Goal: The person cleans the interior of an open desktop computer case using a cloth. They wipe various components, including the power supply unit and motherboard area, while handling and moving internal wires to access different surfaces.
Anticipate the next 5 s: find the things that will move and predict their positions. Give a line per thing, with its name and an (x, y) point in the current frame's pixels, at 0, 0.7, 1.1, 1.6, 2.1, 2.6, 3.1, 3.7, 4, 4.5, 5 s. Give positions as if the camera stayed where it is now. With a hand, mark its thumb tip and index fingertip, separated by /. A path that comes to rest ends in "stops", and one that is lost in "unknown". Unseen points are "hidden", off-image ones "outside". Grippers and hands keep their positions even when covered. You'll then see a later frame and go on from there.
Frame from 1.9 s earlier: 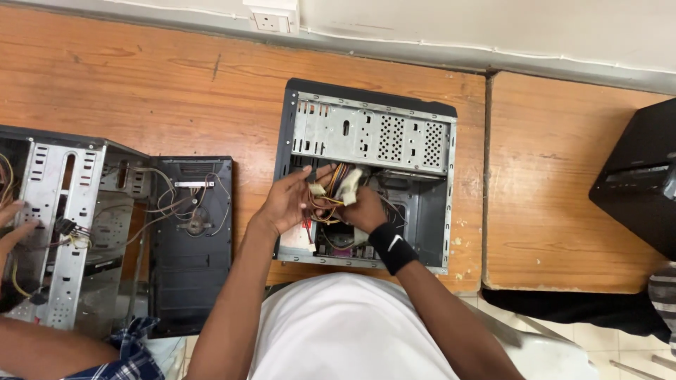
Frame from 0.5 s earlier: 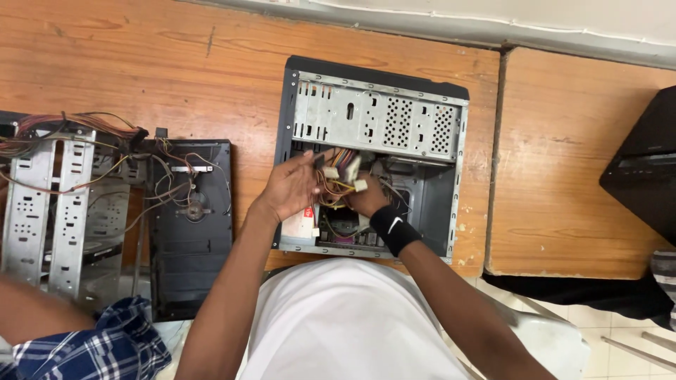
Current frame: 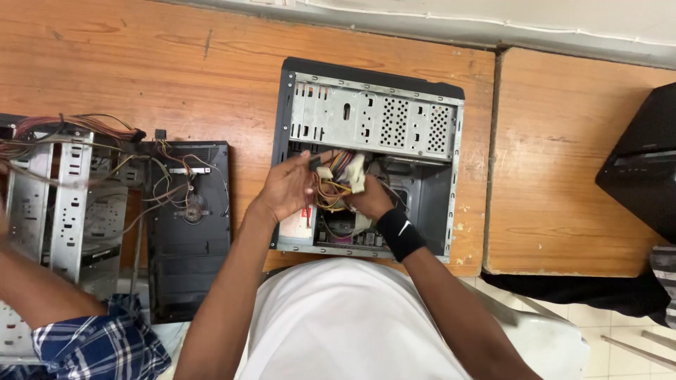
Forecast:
pale green cleaning cloth: (356, 175) (380, 170) (340, 164) (339, 165) (364, 179) (347, 182) (354, 203) (352, 192) (343, 182) (402, 181) (356, 180)
multicolored power cable bundle with white connectors: (331, 185) (332, 202) (326, 209) (320, 203) (320, 200) (319, 202) (314, 200) (325, 199) (322, 199) (310, 193) (292, 194)
left hand: (305, 152)/(334, 156) (322, 179)/(336, 188) (311, 180)/(330, 182) (300, 180)/(321, 175) (299, 177)/(319, 169) (296, 178)/(319, 167) (294, 179)/(317, 168) (311, 174)/(329, 171) (315, 169)/(323, 173) (273, 168)/(295, 167) (250, 151)/(259, 167)
right hand: (339, 192)/(338, 182) (363, 172)/(365, 160) (331, 177)/(328, 183) (331, 156)/(328, 171) (374, 145)/(358, 160) (341, 181)/(336, 181) (358, 181)/(343, 179) (354, 209)/(352, 199) (346, 204)/(352, 198) (419, 173)/(407, 167) (358, 189)/(361, 164)

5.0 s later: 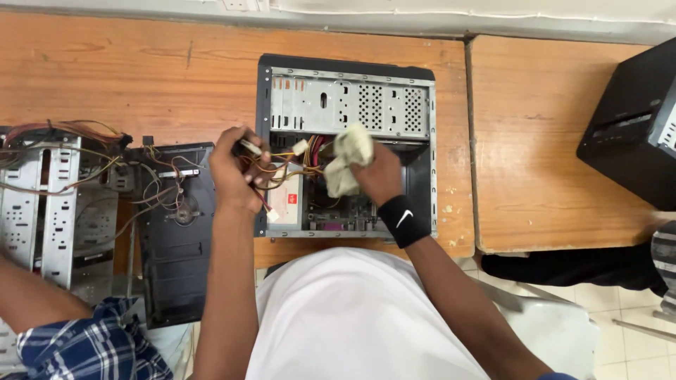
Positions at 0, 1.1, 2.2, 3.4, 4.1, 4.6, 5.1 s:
pale green cleaning cloth: (348, 158) (392, 139) (356, 168) (380, 205) (387, 166) (364, 211) (370, 192)
multicolored power cable bundle with white connectors: (283, 167) (314, 164) (329, 189) (322, 158) stops
left hand: (240, 126)/(250, 141) (310, 160)/(306, 147) (327, 165)/(332, 161) (350, 198)/(341, 169) (343, 207)/(341, 187) (348, 187)/(351, 171) (355, 186)/(348, 181)
right hand: (350, 168)/(351, 143) (395, 132)/(396, 131) (358, 189)/(362, 176) (391, 216)/(398, 205) (388, 187)/(394, 165) (379, 224)/(384, 216) (379, 212)/(379, 198)

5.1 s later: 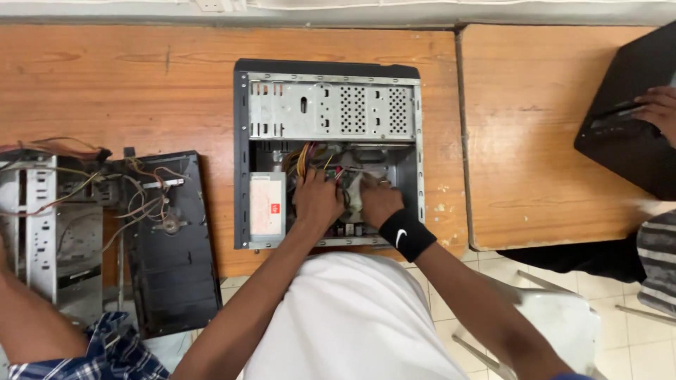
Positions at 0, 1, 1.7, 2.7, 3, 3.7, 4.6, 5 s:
pale green cleaning cloth: (356, 195) (363, 198) hidden (354, 221) (362, 211) (418, 145) (376, 162) (345, 172)
thin gray cables with black connector: (351, 171) (345, 161) (357, 178) (368, 177) (347, 174) (313, 154) (303, 143) (300, 150)
left hand: (338, 191)/(332, 187) (345, 183)/(345, 164) (345, 172)/(345, 172) (349, 172)/(350, 163) (331, 183)/(328, 171) (352, 181)/(349, 169) (331, 170)/(330, 160) (344, 182)/(336, 161)
right hand: (365, 216)/(365, 201) (356, 184)/(359, 168) (349, 223)/(359, 219) (359, 216)/(367, 208) (369, 222)/(363, 206) (425, 143)/(431, 130) (389, 144)/(384, 133) (350, 181)/(342, 160)

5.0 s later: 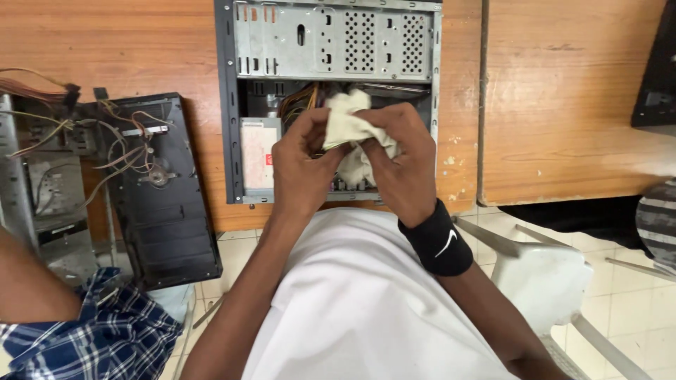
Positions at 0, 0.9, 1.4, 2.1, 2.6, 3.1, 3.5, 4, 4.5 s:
pale green cleaning cloth: (352, 129) (316, 119) (310, 125) (406, 36) (410, 44) stops
thin gray cables with black connector: (325, 120) (291, 120) (288, 121) (339, 144) (345, 137) (355, 135) (358, 135) (355, 139) (355, 124)
left hand: (351, 143)/(343, 116) (295, 125)/(284, 114) (291, 126)/(280, 115) (330, 148)/(322, 134) (335, 156)/(326, 144) (360, 134)/(353, 126) (359, 144)/(356, 134) (357, 145)/(350, 138) (349, 132)/(343, 117)
right hand: (360, 143)/(351, 117) (332, 137)/(317, 113) (333, 134)/(323, 111) (409, 73)/(415, 45) (360, 143)/(363, 123) (354, 168)/(359, 160) (368, 135)/(363, 127) (356, 147)/(357, 135) (361, 141)/(366, 116)

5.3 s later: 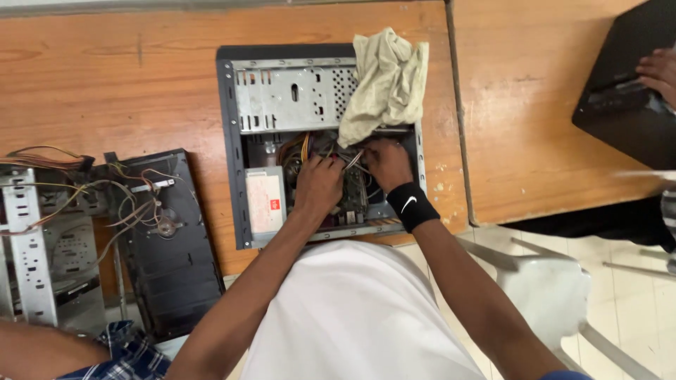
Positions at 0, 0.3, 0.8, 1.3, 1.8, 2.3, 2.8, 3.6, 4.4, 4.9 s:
left hand: (339, 175)/(339, 169) (324, 173)/(332, 160) (329, 182)/(333, 174) (330, 182)/(334, 176) (327, 183)/(333, 172) (332, 183)/(337, 175) (334, 183)/(337, 175) (331, 187)/(335, 176) (333, 176)/(333, 168) (326, 174)/(333, 160)
right hand: (367, 153)/(365, 145) (354, 154)/(357, 153) (357, 154)/(354, 150) (355, 153)/(351, 145) (354, 155)/(347, 148) (354, 154)/(350, 148) (353, 152)/(346, 147) (353, 156)/(351, 154) (359, 154)/(355, 144) (383, 111)/(385, 87)

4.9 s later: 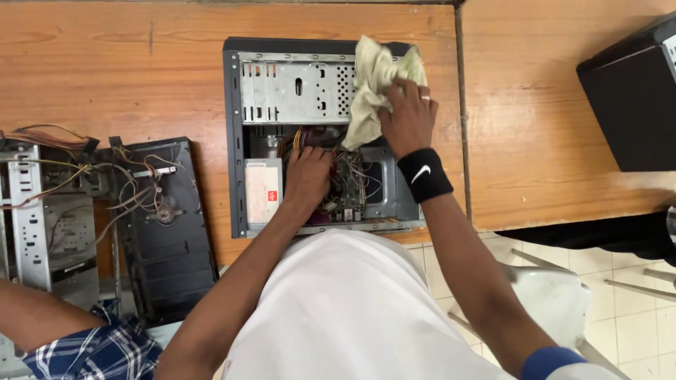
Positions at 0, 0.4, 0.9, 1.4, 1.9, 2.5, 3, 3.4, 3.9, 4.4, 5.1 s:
pale green cleaning cloth: (380, 87) (330, 148) (356, 194) (360, 191) (392, 147) (366, 152) (358, 171) (363, 202) (362, 162) (356, 211) (342, 195)
thin gray cables with black connector: (354, 169) (349, 161) (344, 151) (348, 152) (349, 164) (341, 144) (342, 145) (342, 145) (342, 144) (348, 156) (342, 159)
left hand: (321, 173)/(329, 159) (322, 166)/(326, 154) (334, 187)/(352, 170) (338, 188)/(352, 167) (337, 167)/(341, 152) (331, 139)/(333, 141) (333, 139)/(336, 138) (359, 182)/(368, 164) (342, 182)/(348, 158) (337, 182)/(345, 157) (321, 185)/(339, 162)
right hand: (381, 114)/(384, 90) (343, 169)/(335, 146) (364, 188)/(362, 175) (373, 205)/(370, 193) (416, 164)/(411, 144) (378, 163)/(376, 143) (367, 187)/(369, 183) (373, 215)/(370, 208) (369, 163)/(369, 141) (367, 212)/(372, 208) (347, 208)/(346, 195)

